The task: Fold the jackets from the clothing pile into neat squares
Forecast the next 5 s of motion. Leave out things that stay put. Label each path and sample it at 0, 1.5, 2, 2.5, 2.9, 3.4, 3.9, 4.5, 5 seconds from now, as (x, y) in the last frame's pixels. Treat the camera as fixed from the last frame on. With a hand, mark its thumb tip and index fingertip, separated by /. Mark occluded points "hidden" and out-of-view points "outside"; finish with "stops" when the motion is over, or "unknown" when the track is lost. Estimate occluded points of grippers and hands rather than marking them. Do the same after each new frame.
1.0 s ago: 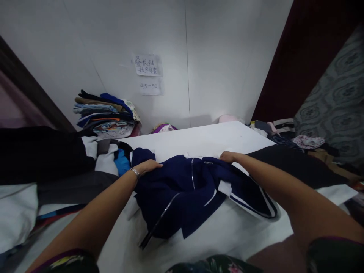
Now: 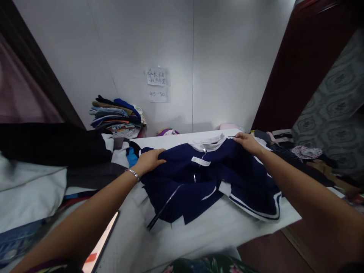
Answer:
navy zip jacket with white stripes: (196, 178) hidden (203, 143) (195, 179) (195, 180) (194, 179) stops

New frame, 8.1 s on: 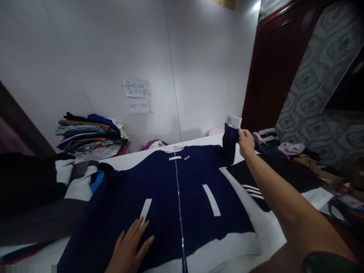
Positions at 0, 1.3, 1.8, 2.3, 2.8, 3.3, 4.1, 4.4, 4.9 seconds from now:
navy zip jacket with white stripes: (179, 203) (179, 207) (159, 208) (156, 210) (157, 206) (161, 211) (165, 219) (171, 208) (170, 208)
left hand: (147, 238)/(150, 222) (159, 112)/(165, 117) (108, 104)/(118, 108) (119, 112)/(123, 115) (185, 197)/(192, 189) (197, 252)/(205, 238) (179, 201)/(180, 189) (169, 176)/(168, 176) (163, 179)/(164, 181)
right hand: (240, 129)/(237, 133) (233, 201)/(230, 185) (191, 223)/(180, 208) (189, 214)/(183, 209) (200, 199)/(197, 194) (201, 184)/(195, 187) (197, 182)/(198, 173) (193, 181)/(194, 171) (186, 185)/(187, 174)

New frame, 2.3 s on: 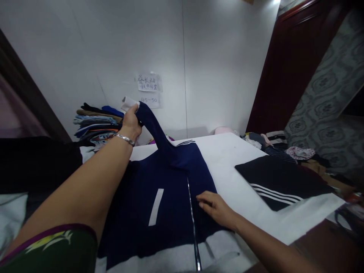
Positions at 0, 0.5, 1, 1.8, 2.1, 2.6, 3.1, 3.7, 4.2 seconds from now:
navy zip jacket with white stripes: (172, 197) (172, 194) (175, 199) (176, 207) (180, 199) (179, 199) (179, 200) (177, 200) (175, 207)
left hand: (140, 104)/(143, 108) (202, 187)/(208, 180) (211, 237)/(217, 226) (191, 192)/(190, 182) (179, 169)/(177, 169) (173, 172)/(173, 174) (172, 172)/(173, 170) (173, 172)/(174, 171) (193, 189)/(190, 180)
right hand: (201, 205)/(194, 199) (211, 192)/(207, 187) (212, 178)/(205, 180) (207, 176)/(207, 168) (202, 176)/(203, 166) (195, 178)/(196, 169) (190, 167)/(194, 162) (210, 221)/(203, 206) (214, 236)/(205, 215)

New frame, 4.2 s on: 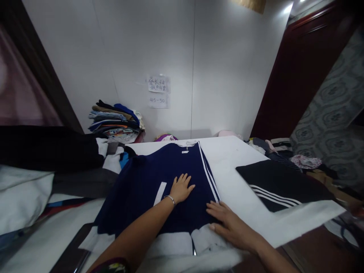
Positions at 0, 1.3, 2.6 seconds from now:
navy zip jacket with white stripes: (176, 199) (171, 201) (182, 190)
left hand: (194, 185)/(191, 177) (127, 183)/(122, 178) (189, 216)/(192, 204)
right hand: (211, 225)/(204, 207) (202, 223)/(199, 209) (191, 190)/(193, 181)

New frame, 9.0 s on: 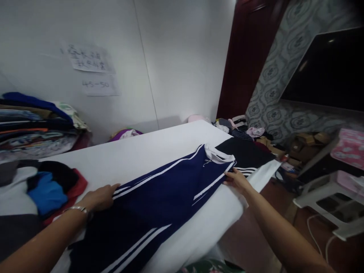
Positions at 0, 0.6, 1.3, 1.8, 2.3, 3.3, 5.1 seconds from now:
navy zip jacket with white stripes: (159, 201) (159, 198) (160, 199) (160, 202) (152, 208) (154, 205) (172, 194)
left hand: (105, 197)/(119, 185) (135, 208)/(139, 197) (138, 207)/(140, 195) (141, 206)/(141, 194) (106, 199)/(107, 192) (92, 203)/(97, 205) unknown
right hand: (226, 172)/(227, 168) (215, 172)/(210, 172) (207, 160)/(205, 160) (205, 161)/(203, 160) (193, 160)/(195, 155) (201, 152)/(199, 151) (177, 181)/(176, 173)

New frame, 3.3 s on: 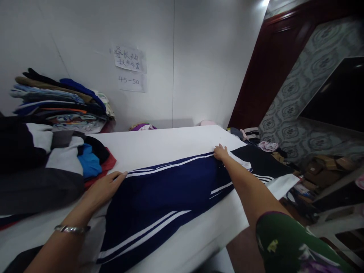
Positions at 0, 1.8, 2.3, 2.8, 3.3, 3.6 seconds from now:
navy zip jacket with white stripes: (169, 191) (185, 186) (183, 192) (154, 195) (158, 194) (159, 194)
right hand: (216, 153)/(213, 151) (192, 174)/(190, 167) (189, 171)/(188, 165) (184, 177)/(181, 169) (210, 153)/(211, 150) (214, 153)/(213, 154)

